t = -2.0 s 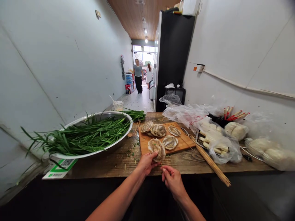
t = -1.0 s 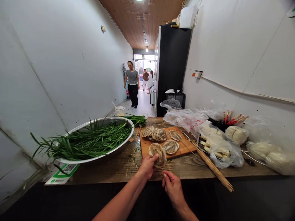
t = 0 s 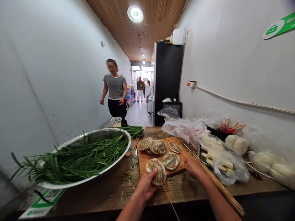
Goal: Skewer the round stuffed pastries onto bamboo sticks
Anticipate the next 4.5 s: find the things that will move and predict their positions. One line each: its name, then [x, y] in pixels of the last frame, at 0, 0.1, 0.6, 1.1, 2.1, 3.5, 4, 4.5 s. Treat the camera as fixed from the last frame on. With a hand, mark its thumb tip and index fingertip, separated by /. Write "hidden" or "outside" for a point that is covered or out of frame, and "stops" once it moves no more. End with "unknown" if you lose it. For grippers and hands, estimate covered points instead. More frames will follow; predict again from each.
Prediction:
round stuffed pastry: [156, 171] [155, 171] [157, 166] [158, 170] [156, 172] [160, 176] [153, 175] [152, 175]
bamboo skewer: [168, 196] [166, 194] [174, 206] [174, 204] [171, 204] [168, 194] hidden hidden
left hand: [157, 169]/[158, 170] [156, 169]/[158, 170] [159, 169]/[161, 168] [160, 169]/[161, 169] [157, 171]/[159, 171] [159, 172]/[155, 163] [151, 169]/[150, 165] [145, 161]/[144, 164]
right hand: [187, 162]/[184, 163] [187, 162]/[184, 163] [177, 179]/[175, 179] [188, 165]/[186, 159] [190, 168]/[188, 164] [170, 199]/[164, 203] unknown

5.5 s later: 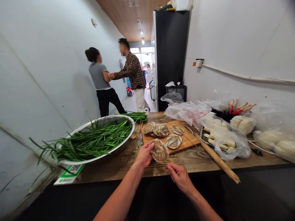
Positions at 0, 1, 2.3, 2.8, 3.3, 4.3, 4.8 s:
round stuffed pastry: [159, 150] [163, 149] [166, 148] [165, 149] [165, 149] [162, 150] [160, 153]
bamboo skewer: [169, 168] [170, 168] [174, 171] [174, 171] [173, 171] [173, 179] [173, 180]
left hand: [156, 144]/[156, 142] [163, 144]/[162, 142] [165, 144]/[165, 142] [165, 144]/[165, 143] [165, 144]/[164, 142] [162, 148]/[162, 148] [160, 150]/[160, 149]

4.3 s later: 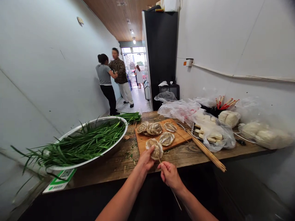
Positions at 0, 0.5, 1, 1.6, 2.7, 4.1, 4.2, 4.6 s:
bamboo skewer: [165, 174] [165, 176] [164, 174] [162, 169] [163, 163] [161, 155] stops
left hand: [154, 147]/[155, 146] [153, 149]/[153, 148] [152, 145]/[152, 145] [152, 141]/[152, 141] [150, 147]/[150, 140] stops
right hand: [160, 164]/[158, 170] [158, 165]/[156, 170] [156, 162]/[155, 168] [156, 161]/[156, 167] [159, 159]/[157, 162] [159, 153]/[158, 158] stops

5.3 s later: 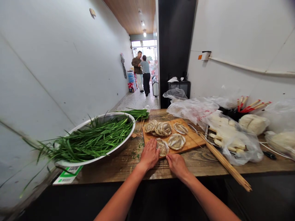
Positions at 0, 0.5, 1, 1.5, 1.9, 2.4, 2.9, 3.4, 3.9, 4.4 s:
round stuffed pastry: [162, 147] [162, 148] [162, 147] [161, 148] [160, 151] [159, 154] [159, 148] [167, 151] [169, 152] hidden
bamboo skewer: [168, 158] [169, 159] [169, 158] [171, 165] [169, 174] [167, 177] [164, 172] [171, 175] [170, 175] hidden
left hand: [159, 149]/[157, 141] [159, 149]/[157, 140] [160, 149]/[158, 141] [146, 146]/[146, 141] [152, 143]/[155, 144] [158, 141]/[161, 143] [159, 142]/[161, 143] [168, 147]/[169, 149] [169, 149]/[170, 150] [153, 150]/[150, 143]
right hand: [168, 157]/[168, 162] [171, 160]/[169, 165] [170, 158]/[169, 164] [175, 168]/[173, 173] [172, 185]/[168, 187] [171, 188]/[166, 188] [168, 186]/[163, 184] [172, 184]/[167, 180] [171, 183]/[168, 179] unknown

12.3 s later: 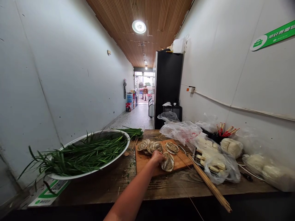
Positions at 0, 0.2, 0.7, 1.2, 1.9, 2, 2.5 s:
round stuffed pastry: [157, 148] [158, 149] [153, 158] [147, 168] [148, 168] [148, 168] [146, 170]
bamboo skewer: hidden hidden hidden [172, 199] [167, 189] [169, 190] [171, 188]
left hand: [165, 155]/[164, 156] [165, 151]/[165, 153] [152, 155]/[152, 152] [142, 168]/[143, 164] [151, 180]/[151, 163] [151, 178]/[152, 167] [150, 184]/[151, 187]

